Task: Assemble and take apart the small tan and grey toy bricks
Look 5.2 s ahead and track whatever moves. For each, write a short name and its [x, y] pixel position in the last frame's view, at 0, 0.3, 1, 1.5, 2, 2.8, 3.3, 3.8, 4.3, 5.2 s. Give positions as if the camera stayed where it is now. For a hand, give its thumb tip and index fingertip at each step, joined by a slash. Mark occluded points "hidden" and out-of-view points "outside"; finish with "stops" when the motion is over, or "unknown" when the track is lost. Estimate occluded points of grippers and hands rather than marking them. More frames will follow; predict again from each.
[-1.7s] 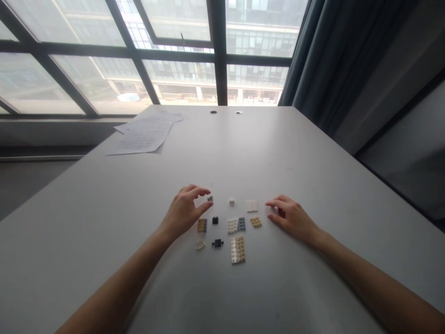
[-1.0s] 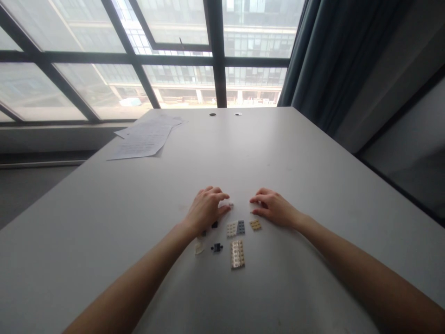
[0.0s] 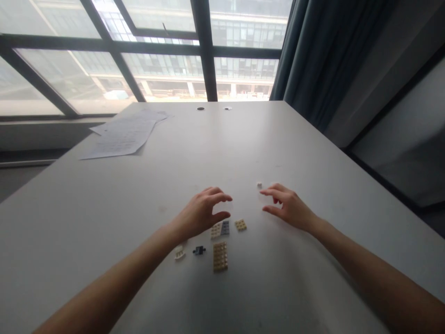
white studded plate: [216, 230] [218, 229] hidden hidden hidden hidden hidden [270, 203] stops
grey wedge plate: [225, 227] [225, 227] [228, 227] [253, 216] [276, 201] [277, 202] stops
small tan plate with grey edge: [241, 225] [241, 225] hidden hidden hidden hidden [286, 205] stops
left hand: [231, 213]/[234, 202] [214, 239]/[220, 226] [215, 238]/[228, 236] [243, 225]/[253, 223] [273, 206]/[277, 207] [275, 207]/[276, 208] [274, 208]/[275, 210] [266, 208]/[270, 197] [267, 209]/[271, 201] [271, 210]/[273, 195]
right hand: [264, 207]/[259, 193] [244, 233]/[234, 220] [241, 229]/[235, 230] [269, 219]/[262, 217] [292, 200]/[287, 198] [286, 212]/[283, 211] [284, 210]/[280, 201] [286, 205]/[280, 198] [286, 207]/[281, 199] [284, 207]/[279, 195]

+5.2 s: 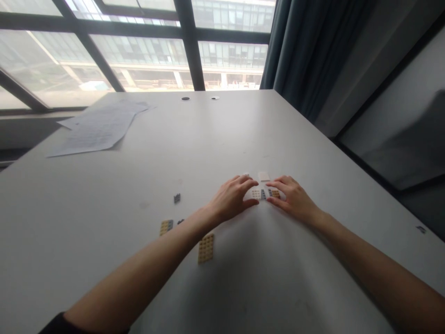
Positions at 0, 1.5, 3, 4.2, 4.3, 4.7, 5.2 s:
large tan plate: [207, 249] [274, 221] [275, 216] stops
black axle brick: hidden [183, 247] [183, 245] hidden hidden [264, 208] [260, 211]
left hand: [257, 201]/[258, 186] [164, 271]/[166, 256] [177, 248]/[180, 242] [257, 213]/[251, 213] [260, 212]/[255, 210] [266, 212]/[259, 209] [189, 216]/[188, 209]
right hand: [270, 197]/[266, 186] [276, 227]/[269, 213] [193, 247]/[194, 243] [259, 212]/[257, 213] [263, 210]/[260, 211] [268, 211]/[263, 210] [266, 208]/[263, 205]

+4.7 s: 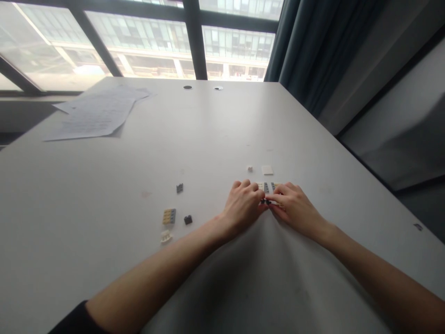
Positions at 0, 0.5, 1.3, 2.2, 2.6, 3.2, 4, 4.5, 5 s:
small tan plate with grey strip: [169, 216] [169, 216] [169, 216] [169, 216] [169, 216] [169, 216] [169, 216] [174, 222] [190, 214]
small black square brick: [188, 219] [188, 219] [207, 214] [259, 201] stops
small cream curved piece: [165, 238] [165, 238] [165, 238] [165, 238] [165, 238] [166, 241] [260, 223] [263, 222] hidden
left hand: [269, 205]/[263, 202] [193, 206]/[192, 199] [207, 217]/[204, 215] [258, 205]/[256, 204] [259, 210]/[259, 199] [157, 249]/[160, 237] [217, 241]/[222, 227] [175, 227]/[182, 219] [176, 239]/[183, 233]
right hand: [271, 204]/[266, 203] [271, 201]/[267, 198] [266, 205]/[265, 198] [268, 205]/[264, 201] [268, 207]/[263, 199] [259, 230]/[252, 225] [269, 238]/[258, 232] [269, 231]/[260, 227] [174, 199]/[172, 189]

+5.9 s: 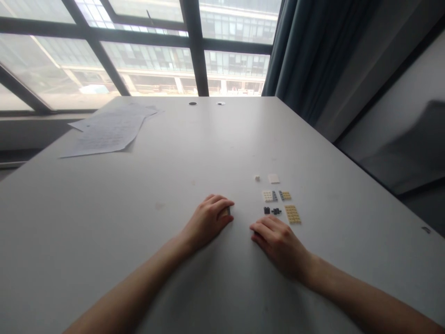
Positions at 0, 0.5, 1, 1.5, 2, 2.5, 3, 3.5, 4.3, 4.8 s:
large tan plate: [293, 214] [293, 214] [293, 214] [293, 214] [293, 214] [293, 214] hidden hidden [149, 228] [142, 222]
white studded plate: [267, 196] [267, 196] [267, 196] [267, 196] [267, 196] [267, 196] hidden hidden [126, 232] hidden
grey wedge plate: [275, 196] [275, 196] [275, 196] [275, 196] [275, 196] [275, 196] hidden hidden [139, 228] [131, 224]
small tan plate with grey strip: [227, 211] [253, 197] stops
black axle brick: [276, 211] [276, 211] [276, 211] [276, 211] [276, 211] [276, 211] hidden hidden [144, 236] hidden
small black square brick: [266, 211] [266, 211] [266, 211] [266, 211] [266, 211] [266, 211] [268, 202] [223, 215] [127, 243] [119, 244]
left hand: [232, 215]/[235, 206] [256, 203]/[260, 194] [174, 219]/[178, 209] unknown
right hand: [255, 234]/[250, 235] [258, 231]/[256, 235] [283, 208]/[283, 213] [353, 234]/[335, 187] outside/[215, 283] [262, 284]/[265, 236] [261, 220]/[265, 181] [210, 229]/[205, 185] [136, 252]/[144, 206] [113, 235]/[115, 205]

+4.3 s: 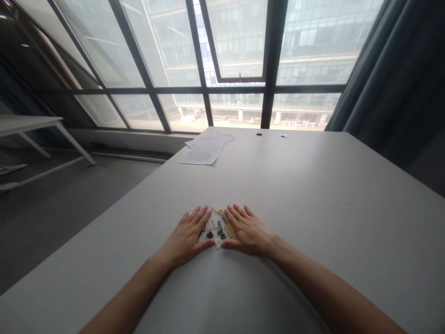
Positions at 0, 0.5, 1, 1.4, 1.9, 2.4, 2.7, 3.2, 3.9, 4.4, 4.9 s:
large tan plate: [230, 230] [226, 223] [221, 216] [218, 211] [222, 212] [222, 212] [222, 212] [235, 210] hidden hidden hidden
grey wedge plate: [220, 226] [216, 221] [212, 215] [209, 211] [213, 211] [213, 211] [213, 211] hidden hidden hidden hidden
small tan plate with grey strip: [324, 239] [324, 239] [324, 239] [324, 239] [324, 239] [324, 239] [324, 239] hidden hidden [259, 207] [260, 206]
small black square brick: [210, 235] [206, 233] hidden hidden hidden hidden hidden hidden [269, 229] [272, 232] hidden
left hand: [213, 241]/[212, 212] [213, 238]/[208, 208] [219, 216]/[216, 198] [198, 200]/[203, 193] [172, 256]/[179, 200] unknown
right hand: [220, 246]/[225, 210] [206, 224]/[208, 202] [210, 233]/[217, 209] [217, 220]/[222, 200] [389, 263]/[368, 212] outside/[297, 275] [318, 322]/[307, 296] [291, 293]/[281, 259] [273, 225]/[272, 205] [286, 213]/[284, 198] [278, 239]/[274, 215]

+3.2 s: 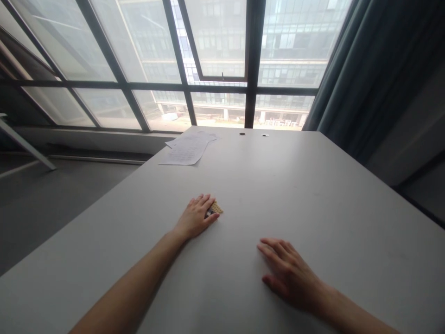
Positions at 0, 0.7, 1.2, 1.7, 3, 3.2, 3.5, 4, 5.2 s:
large tan plate: [217, 209] hidden hidden hidden [273, 209] stops
small tan plate with grey strip: hidden hidden [240, 203] [241, 202] [257, 227] [258, 228] [260, 227] [259, 233] [256, 234]
left hand: [218, 215]/[216, 200] [243, 226]/[243, 204] [244, 209]/[242, 195] [238, 207]/[240, 202] [253, 231]/[254, 229] [253, 233]/[253, 230] [253, 234]/[257, 233] [257, 239]/[259, 228] [255, 237]/[260, 230]
right hand: [266, 276]/[258, 248] [253, 220]/[252, 201] [263, 208]/[262, 194] [256, 232]/[253, 210] [261, 232]/[260, 224] [261, 232]/[262, 228] [260, 236]/[264, 226] [261, 233]/[260, 227] [255, 238]/[252, 233]

